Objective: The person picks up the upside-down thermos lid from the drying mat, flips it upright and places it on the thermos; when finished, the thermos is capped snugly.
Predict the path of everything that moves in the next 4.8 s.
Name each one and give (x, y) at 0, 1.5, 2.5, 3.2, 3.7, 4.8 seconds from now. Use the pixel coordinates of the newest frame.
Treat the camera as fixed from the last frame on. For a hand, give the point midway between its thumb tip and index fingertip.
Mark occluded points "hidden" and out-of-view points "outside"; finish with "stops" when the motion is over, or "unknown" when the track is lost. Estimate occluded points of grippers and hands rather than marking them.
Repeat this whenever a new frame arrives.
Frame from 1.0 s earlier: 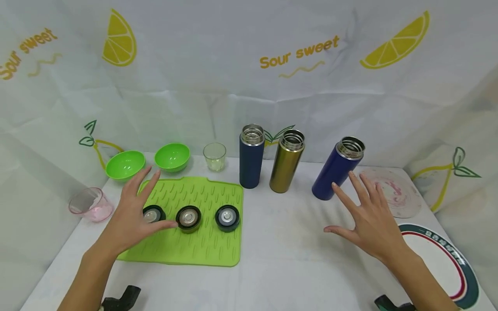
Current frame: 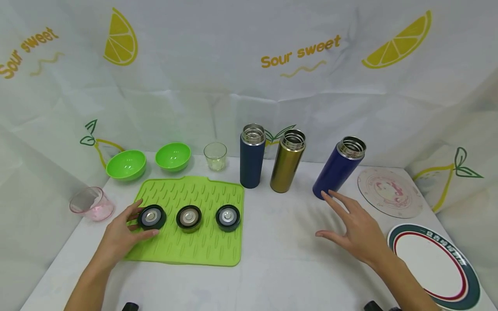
navy thermos lid: (152, 218) (237, 191) (262, 194) (264, 190) (263, 186) (265, 182)
left hand: (155, 217) (242, 193) (267, 195) (265, 184) (263, 183) (268, 185)
right hand: (325, 215) (294, 200) (276, 197) (279, 194) (277, 196) (280, 186)

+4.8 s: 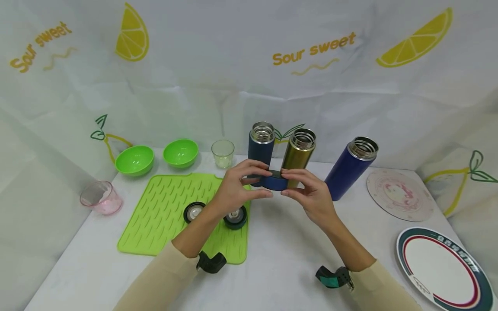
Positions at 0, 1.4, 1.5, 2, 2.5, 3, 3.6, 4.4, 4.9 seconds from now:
navy thermos lid: (274, 181) (266, 184) (264, 183) (244, 181) (223, 188) (220, 188) (219, 176) (242, 148) (250, 157)
matte navy thermos: (261, 151) (261, 151) (261, 151) (261, 151) (261, 151) (260, 157) (261, 167) (267, 181) (269, 187)
left hand: (276, 184) (271, 192) (269, 191) (250, 190) (229, 197) (226, 196) (223, 184) (245, 155) (254, 161)
right hand: (289, 185) (280, 192) (278, 192) (279, 170) (270, 152) (269, 150) (269, 160) (273, 176) (272, 179)

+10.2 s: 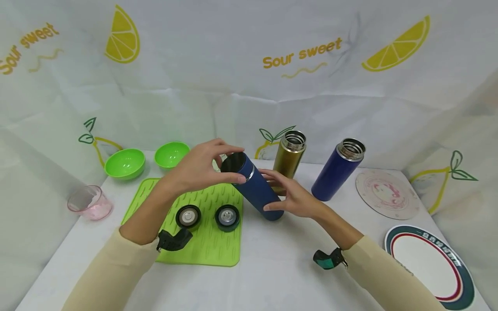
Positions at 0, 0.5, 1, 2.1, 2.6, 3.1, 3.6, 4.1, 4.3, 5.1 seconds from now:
navy thermos lid: (237, 166) (238, 167) (236, 169) (235, 169) (235, 168) (234, 169) (234, 172) (236, 171) (241, 169) (255, 153)
matte navy thermos: hidden (259, 192) (257, 192) (257, 192) (257, 192) (256, 192) (256, 194) (257, 193) (259, 192) (254, 181)
left hand: (249, 165) (248, 167) (245, 169) (247, 170) (247, 169) (246, 168) (247, 178) (247, 178) (250, 172) (207, 168)

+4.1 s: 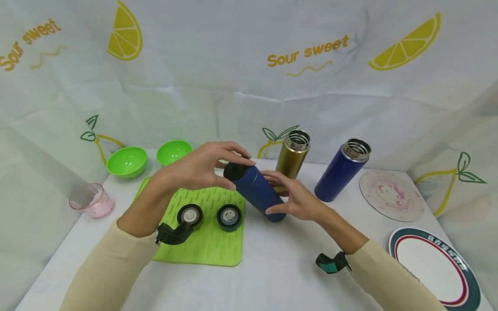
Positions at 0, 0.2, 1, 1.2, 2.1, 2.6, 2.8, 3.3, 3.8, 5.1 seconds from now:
navy thermos lid: (239, 171) (244, 169) (258, 152) (260, 152) (265, 154) stops
matte navy thermos: (261, 194) (262, 193) (257, 181) (258, 181) (261, 181) (262, 182) (262, 174) stops
gold thermos lid: (190, 217) (190, 217) (190, 217) (190, 217) (190, 217) (190, 216) (191, 215) (214, 201) (258, 199) (274, 203)
left hand: (250, 178) (253, 172) (209, 167) (200, 176) (199, 215) (199, 219) (200, 217) (221, 204) (262, 202) (277, 205)
right hand: (269, 192) (270, 190) (269, 181) (270, 180) (272, 182) (272, 182) (275, 186) (294, 192) (302, 194) (289, 209)

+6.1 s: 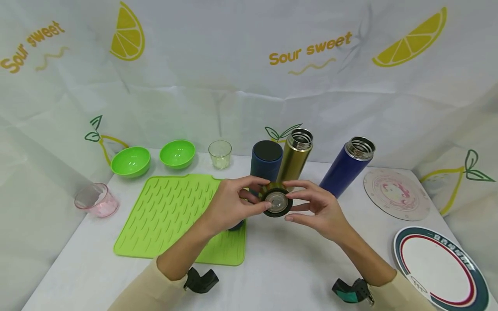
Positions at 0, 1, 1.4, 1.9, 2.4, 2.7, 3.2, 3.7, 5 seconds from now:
gold thermos lid: (276, 200) (277, 197) (276, 201) (278, 198) (275, 203) (274, 204) (273, 204) (265, 203) (259, 209)
left hand: (276, 197) (279, 200) (279, 202) (280, 206) (279, 212) (279, 213) (277, 214) (271, 212) (261, 218)
right hand: (292, 209) (293, 201) (290, 207) (293, 209) (291, 214) (290, 215) (289, 215) (304, 192) (303, 162)

